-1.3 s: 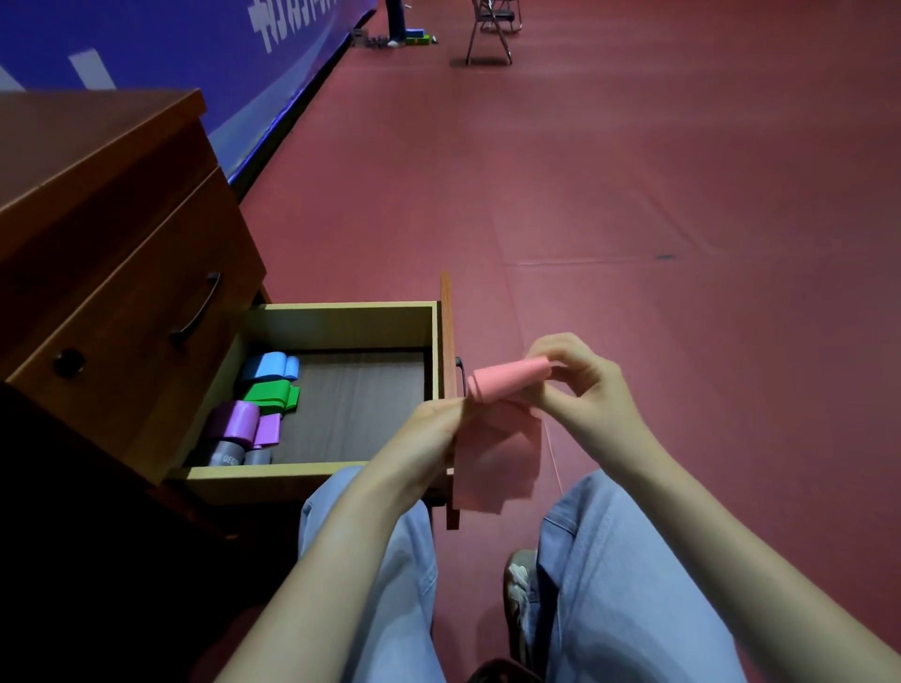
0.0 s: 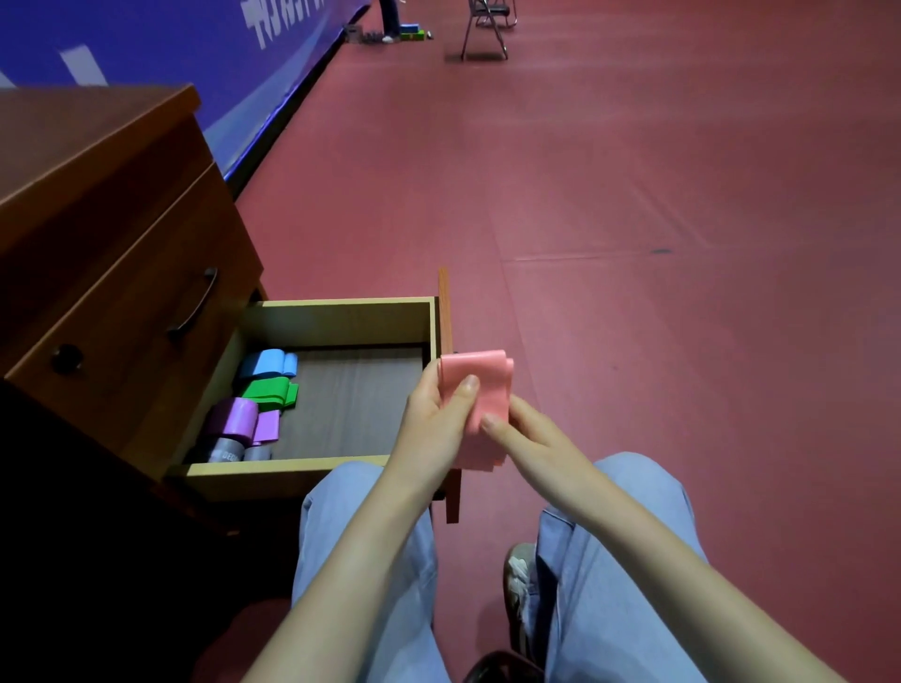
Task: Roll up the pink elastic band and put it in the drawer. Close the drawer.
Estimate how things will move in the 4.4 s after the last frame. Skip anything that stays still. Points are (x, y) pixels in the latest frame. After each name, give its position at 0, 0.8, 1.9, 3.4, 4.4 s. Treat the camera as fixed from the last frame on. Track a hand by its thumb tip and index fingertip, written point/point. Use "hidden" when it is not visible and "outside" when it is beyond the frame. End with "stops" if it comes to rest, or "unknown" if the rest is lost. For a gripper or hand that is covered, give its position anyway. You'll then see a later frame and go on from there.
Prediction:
pink elastic band: (479, 406) (484, 451) (335, 409) (287, 436) (287, 436)
left hand: (474, 369)/(486, 361) (447, 389)/(486, 406) (332, 406)/(330, 392) (431, 415)/(425, 399) (429, 431)/(421, 418)
right hand: (477, 410)/(457, 396) (498, 440)/(476, 423) (340, 413)/(339, 402) (427, 393)/(426, 362) (420, 409)/(414, 382)

